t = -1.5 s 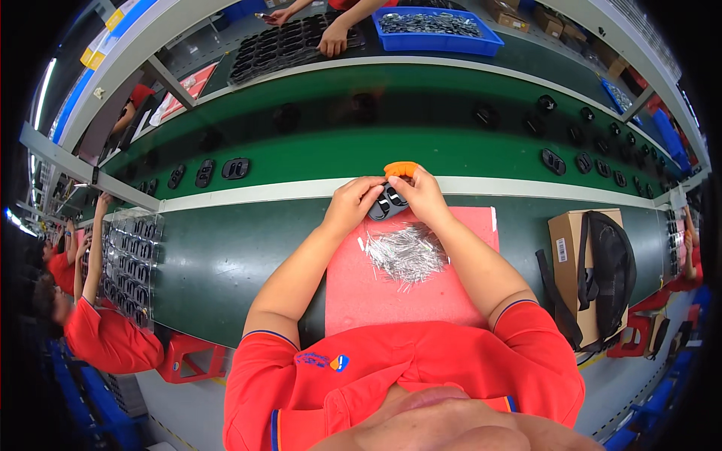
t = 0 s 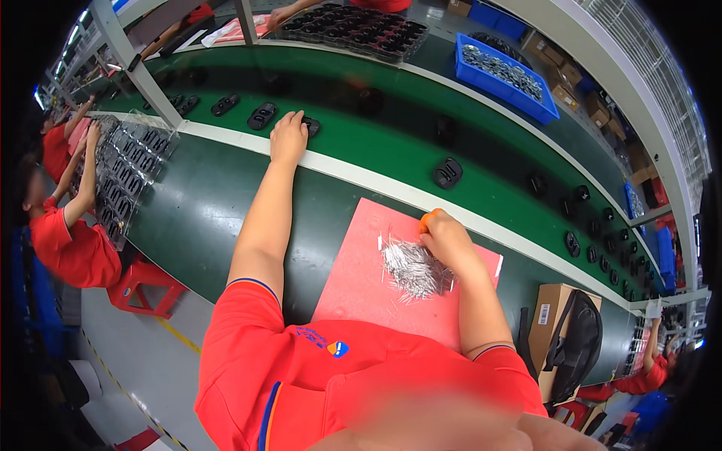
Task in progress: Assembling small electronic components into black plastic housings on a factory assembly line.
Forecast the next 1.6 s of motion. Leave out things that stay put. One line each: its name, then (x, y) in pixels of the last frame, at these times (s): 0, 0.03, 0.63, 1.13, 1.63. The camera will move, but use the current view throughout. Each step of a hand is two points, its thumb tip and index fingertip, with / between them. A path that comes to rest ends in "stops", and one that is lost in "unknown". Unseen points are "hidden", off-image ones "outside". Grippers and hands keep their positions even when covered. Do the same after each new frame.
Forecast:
black plastic housing: (306, 126) (309, 126) (365, 136) (403, 156) (435, 165)
left hand: (301, 121)/(297, 109) (303, 122)/(299, 111) (349, 135)/(352, 137) (390, 155)/(396, 154) (410, 156)/(416, 153)
right hand: (424, 235)/(427, 229) (425, 235)/(428, 228) (429, 240)/(432, 235) (427, 238)/(432, 237) (437, 208)/(438, 204)

